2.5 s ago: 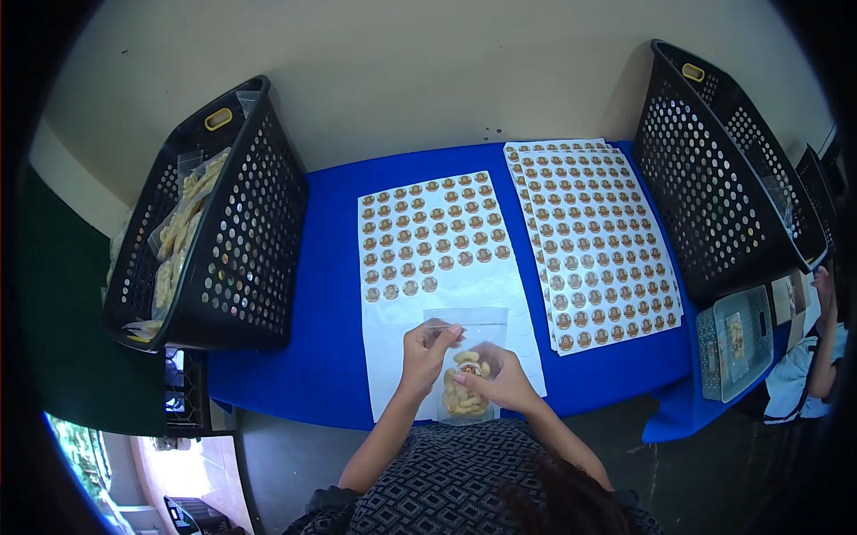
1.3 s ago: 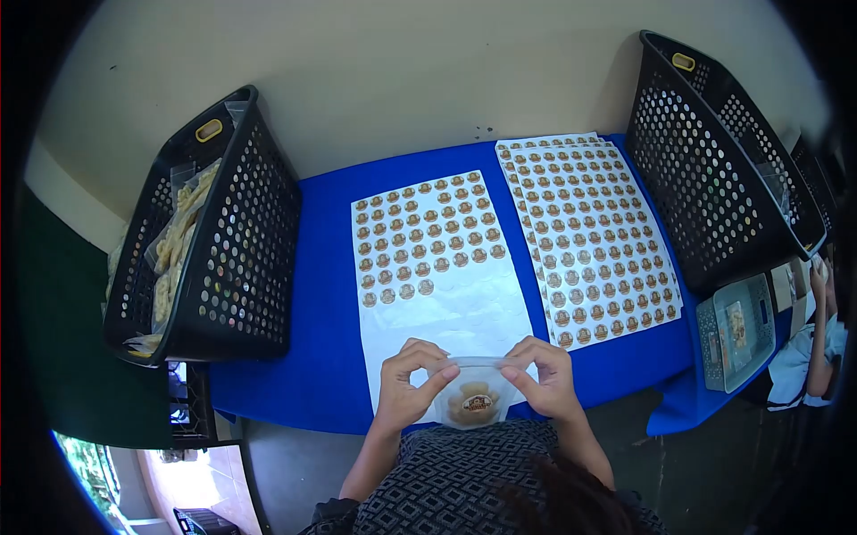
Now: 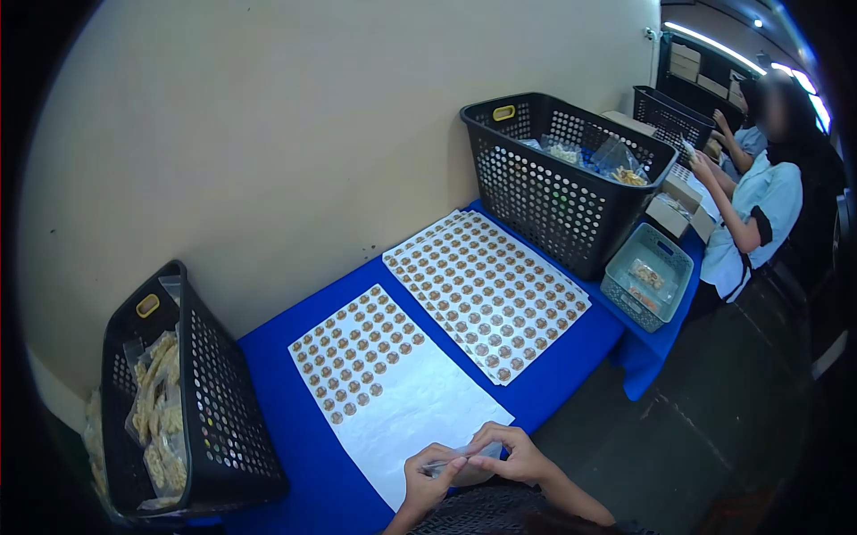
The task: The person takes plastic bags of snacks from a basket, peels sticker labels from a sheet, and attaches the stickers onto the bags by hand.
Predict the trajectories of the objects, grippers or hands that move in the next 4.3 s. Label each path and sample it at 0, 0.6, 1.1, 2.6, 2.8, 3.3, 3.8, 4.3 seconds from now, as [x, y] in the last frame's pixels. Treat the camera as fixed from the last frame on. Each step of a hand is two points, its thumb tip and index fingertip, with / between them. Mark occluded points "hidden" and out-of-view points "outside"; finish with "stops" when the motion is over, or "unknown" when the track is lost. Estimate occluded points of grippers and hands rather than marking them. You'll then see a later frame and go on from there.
clear zip bag of pale cashew-like snacks: [466, 464] [508, 523] outside [743, 494] [749, 456] [738, 345] [705, 299] [688, 249]
left hand: [460, 459]/[461, 456] [486, 487]/[489, 483] [512, 508]/[517, 486] [707, 502]/[693, 503] [709, 469]/[696, 472] [705, 376]/[695, 373] [672, 328]/[664, 333] [655, 292]/[642, 289]
right hand: [474, 457]/[474, 453] [517, 502]/[518, 496] [578, 523]/[579, 522] [706, 510]/[703, 507] [713, 478]/[714, 473] [711, 370]/[705, 376] [679, 329]/[674, 332] [671, 288]/[665, 286]

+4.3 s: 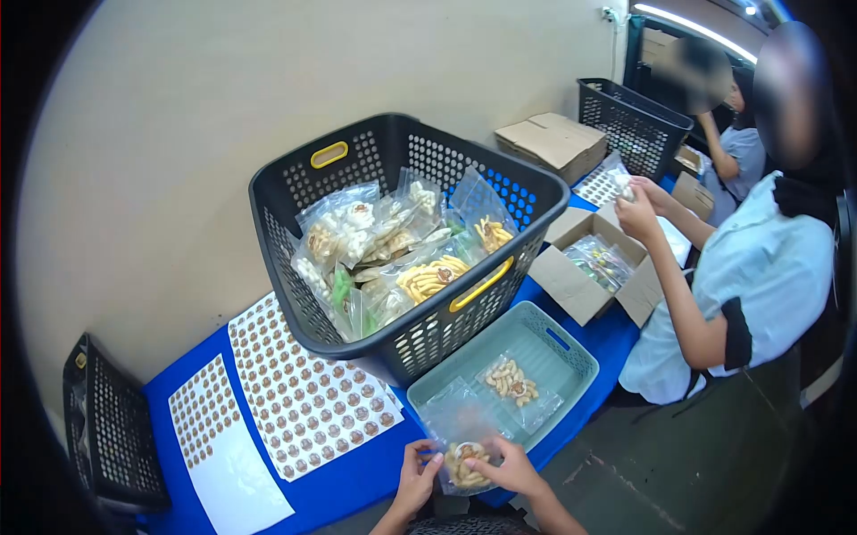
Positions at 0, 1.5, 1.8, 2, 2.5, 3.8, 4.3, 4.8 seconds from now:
clear zip bag of pale cashew-like snacks: [463, 451] outside hidden hidden hidden hidden hidden hidden
right hand: [469, 463]/[477, 447] outside outside outside [151, 517]/[150, 514] [93, 457]/[89, 447] [100, 467]/[99, 460] unknown

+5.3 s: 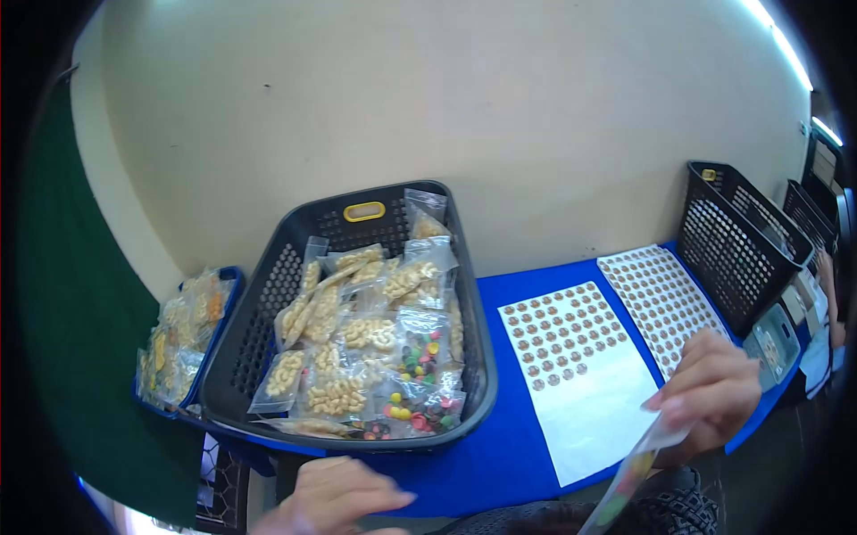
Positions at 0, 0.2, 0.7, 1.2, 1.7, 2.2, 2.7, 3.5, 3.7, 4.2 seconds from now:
clear zip bag of multicoloured candies: [632, 475] [619, 424] [658, 280] [663, 230] [673, 220] [671, 240] [691, 226] [698, 235] [695, 240] [704, 238]
round brown logo sticker: [581, 368] [581, 368] [581, 368] [581, 368] [581, 368] hidden hidden [637, 300] [636, 306] [642, 311]
left hand: outside/[404, 497] [564, 489]/[564, 431] [650, 331]/[645, 329] [622, 304]/[615, 288] [615, 301]/[607, 287] [628, 325]/[622, 303] [632, 308]/[616, 288] [633, 318]/[607, 295] [632, 324]/[609, 299] [646, 313]/[624, 302]
right hand: [672, 407]/[675, 401] [664, 417]/[662, 407] [712, 310]/[724, 290] [586, 367]/[587, 360] [581, 366]/[583, 363] [586, 362]/[586, 360] [591, 369]/[590, 368] [653, 307]/[651, 290] [651, 315]/[650, 298] [657, 330]/[658, 307]

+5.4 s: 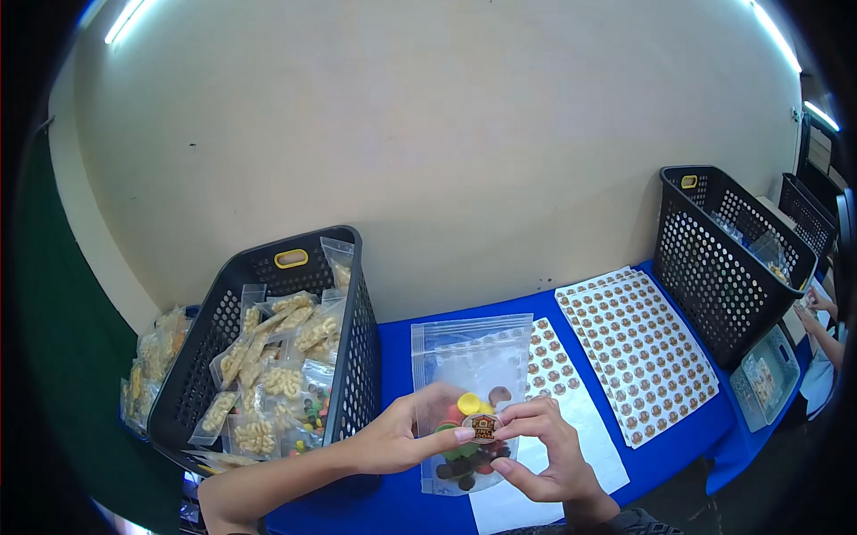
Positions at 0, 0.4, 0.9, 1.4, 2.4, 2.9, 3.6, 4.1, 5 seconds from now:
clear zip bag of multicoloured candies: [470, 405] [463, 396] [471, 403] [470, 405] [467, 403] [472, 409] [471, 410] [474, 415] [490, 423]
round brown logo sticker: [482, 428] [513, 389] [484, 426] [484, 427] [481, 421] [482, 425] [480, 427] [484, 434] [490, 440]
left hand: [471, 435]/[477, 407] [467, 425]/[473, 397] [475, 438]/[477, 407] [471, 433]/[476, 407] [469, 426]/[469, 404] [462, 423]/[472, 405] [457, 414]/[470, 409] [462, 418]/[477, 411] [480, 441]/[455, 438]
right hand: [496, 466]/[499, 436] [507, 448]/[524, 406] [493, 470]/[505, 420] [492, 470]/[500, 422] [495, 462]/[492, 422] [483, 464]/[475, 428] [474, 483]/[466, 444] [517, 443]/[533, 381] [502, 445]/[496, 453]

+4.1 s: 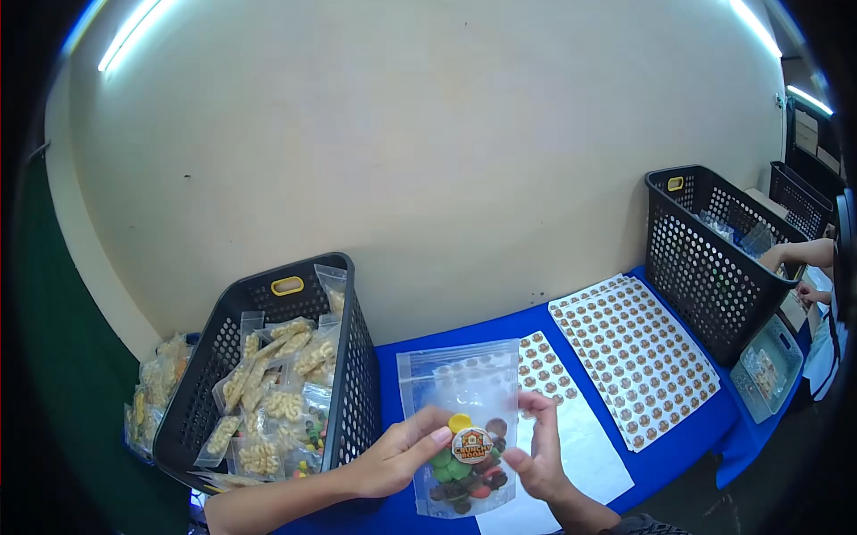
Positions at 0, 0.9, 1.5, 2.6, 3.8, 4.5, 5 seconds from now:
clear zip bag of multicoloured candies: [461, 428] [480, 436] [499, 450] outside hidden hidden [780, 456]
round brown logo sticker: [471, 445] [481, 451] [495, 466] outside hidden hidden [780, 462]
left hand: [447, 431]/[463, 424] [469, 452]/[447, 451] [482, 481]/[471, 467] outside unknown
right hand: [503, 453]/[519, 394] [492, 456]/[488, 464] [507, 474]/[492, 475] outside unknown

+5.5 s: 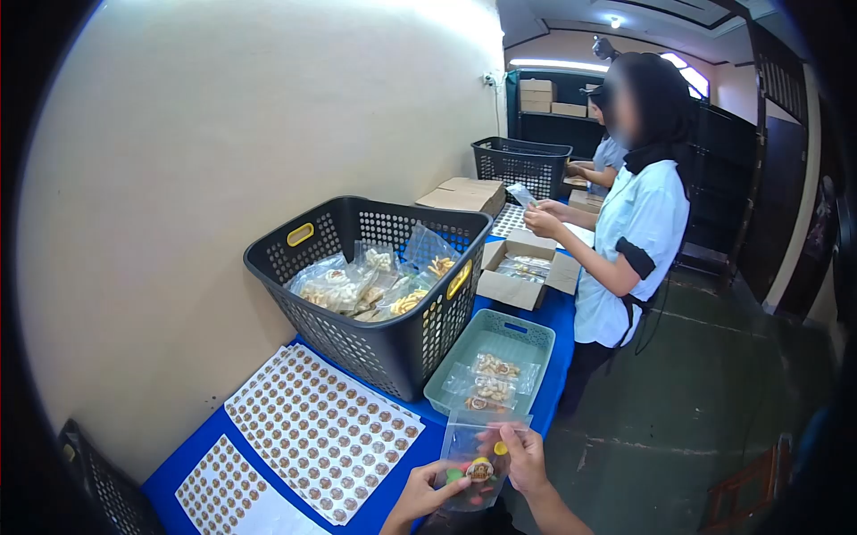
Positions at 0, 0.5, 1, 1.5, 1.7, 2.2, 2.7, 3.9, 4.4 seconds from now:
clear zip bag of multicoloured candies: [478, 460] [488, 389] [493, 382] [478, 371] [503, 379] [498, 374] [495, 365] [502, 366] [484, 354]
round brown logo sticker: [479, 469] [491, 398] [499, 384] hidden hidden hidden hidden [507, 367] [487, 359]
left hand: [468, 481]/[467, 467] [482, 405]/[481, 401] [483, 388]/[464, 381] [459, 369]/[457, 361] [483, 366]/[485, 366] [483, 368]/[485, 369] [477, 365]/[478, 364] [484, 360]/[484, 359] [484, 356]/[479, 360]
right hand: [501, 432]/[486, 430] [493, 397]/[487, 392] [499, 385]/[493, 383] [491, 391]/[475, 359] [492, 357]/[483, 349] [497, 355]/[497, 357] [506, 351]/[504, 352] [495, 353]/[491, 347] [495, 347]/[489, 343]

